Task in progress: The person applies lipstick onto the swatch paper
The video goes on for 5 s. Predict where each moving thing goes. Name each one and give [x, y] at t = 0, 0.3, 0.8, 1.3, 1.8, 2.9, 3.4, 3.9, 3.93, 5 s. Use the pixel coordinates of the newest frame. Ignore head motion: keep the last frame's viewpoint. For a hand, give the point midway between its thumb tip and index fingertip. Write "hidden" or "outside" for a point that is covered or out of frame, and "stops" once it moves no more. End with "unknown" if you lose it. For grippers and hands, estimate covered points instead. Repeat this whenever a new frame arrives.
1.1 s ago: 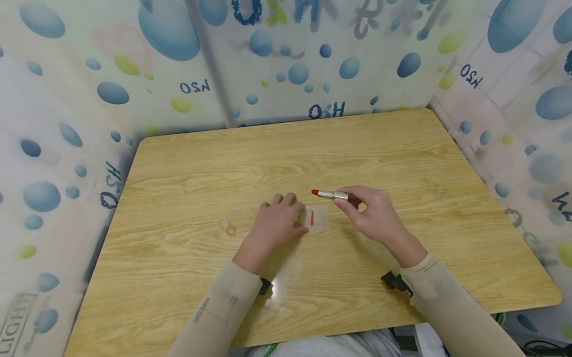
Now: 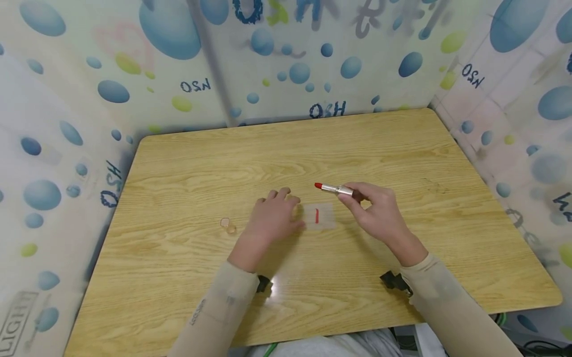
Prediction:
red lipstick in metallic tube: [337, 189] [335, 189] [333, 190] [330, 192] [324, 197] [323, 197] [307, 198] [298, 203] [298, 203] [293, 206]
left hand: [297, 212] [277, 213] [263, 224] [265, 222] [263, 226] [272, 228] [269, 226] stops
right hand: [335, 194] [333, 193] [332, 193] [329, 196] [322, 201] [321, 200] [302, 203] [292, 205] [292, 205] [284, 206]

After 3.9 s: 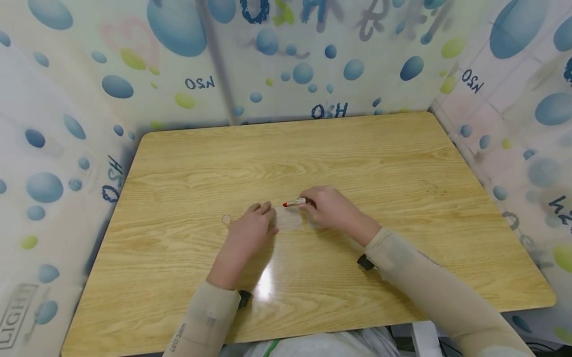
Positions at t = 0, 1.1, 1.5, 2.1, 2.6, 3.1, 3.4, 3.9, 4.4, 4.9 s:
red lipstick in metallic tube: [300, 201] [295, 204] [295, 204] [295, 205] [295, 206] [295, 208] [295, 210] [295, 213] [296, 216] [300, 221]
right hand: [294, 204] [287, 204] [287, 204] [286, 205] [287, 206] [287, 208] [288, 210] [288, 214] [289, 217] [293, 222]

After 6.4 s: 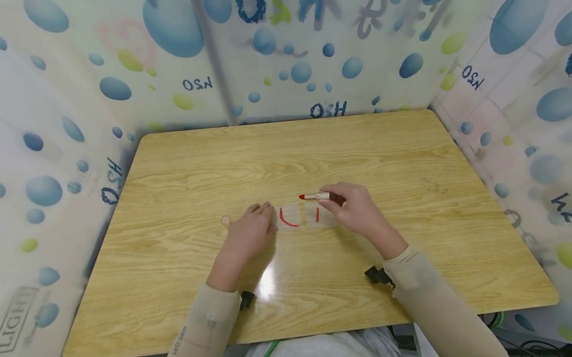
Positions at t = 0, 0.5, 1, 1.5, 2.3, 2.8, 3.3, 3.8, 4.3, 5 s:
red lipstick in metallic tube: [318, 196] [318, 196] [309, 194] [301, 199] [297, 203] [297, 205] [296, 207] [294, 209] [297, 211] [299, 207]
left hand: [270, 219] [272, 211] [284, 196] [295, 196] [299, 205] [299, 209] [297, 211] [293, 211] [296, 212] [300, 208]
right hand: [314, 198] [313, 198] [308, 196] [301, 204] [301, 206] [303, 208] [305, 210] [306, 213] [303, 217] [300, 215]

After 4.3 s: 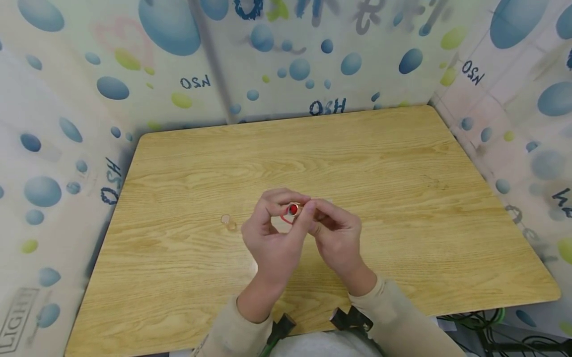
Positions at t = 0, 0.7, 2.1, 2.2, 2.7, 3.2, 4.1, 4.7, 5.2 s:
red lipstick in metallic tube: [295, 209] [298, 206] [315, 201] [314, 201] [315, 200] [307, 195] [304, 198] [301, 203] [296, 206]
clear lipstick cap: [229, 223] [229, 223] [229, 223] [229, 223] [228, 215] [246, 191] [266, 194] [269, 212] [267, 214]
left hand: [295, 211] [299, 207] [228, 216] [227, 218] [228, 213] [235, 191] [252, 202] [266, 205] [272, 208]
right hand: [301, 215] [298, 214] [307, 206] [307, 206] [307, 205] [304, 202] [305, 201] [301, 206] [296, 208]

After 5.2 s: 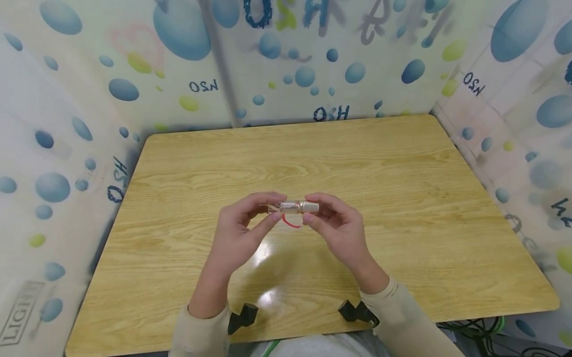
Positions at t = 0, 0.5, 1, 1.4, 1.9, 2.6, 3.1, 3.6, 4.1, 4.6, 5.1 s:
clear lipstick cap: [282, 207] [285, 207] [285, 207] [286, 208] [287, 209] [288, 209] [286, 209] [283, 202] [287, 207] [288, 209] [295, 209]
left hand: [278, 208] [280, 208] [280, 208] [281, 209] [283, 210] [285, 211] [282, 209] [272, 200] [281, 208] [285, 212] [295, 211]
right hand: [301, 209] [301, 209] [301, 209] [302, 209] [303, 210] [303, 211] [302, 211] [297, 215] [294, 220] [296, 219] [294, 224]

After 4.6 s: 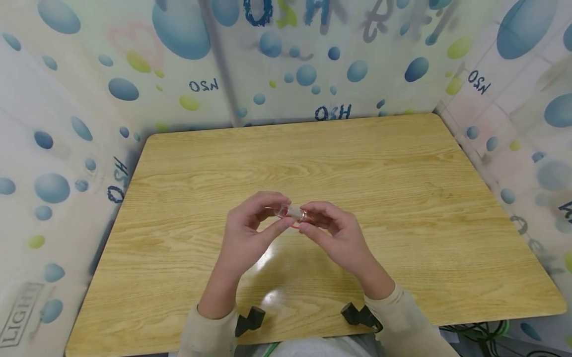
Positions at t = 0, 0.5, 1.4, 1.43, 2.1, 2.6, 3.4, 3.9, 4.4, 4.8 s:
red lipstick in metallic tube: [301, 214] [300, 216] [346, 197] [347, 197] [365, 199] [366, 200] [363, 203] stops
clear lipstick cap: [288, 211] [295, 211] [348, 194] [349, 194] [367, 197] [367, 197] [364, 200] stops
left hand: [285, 214] [295, 213] [270, 205] [269, 205] [262, 206] stops
right hand: [296, 221] [294, 226] [334, 204] [335, 204] [355, 203] [356, 205] [355, 211] stops

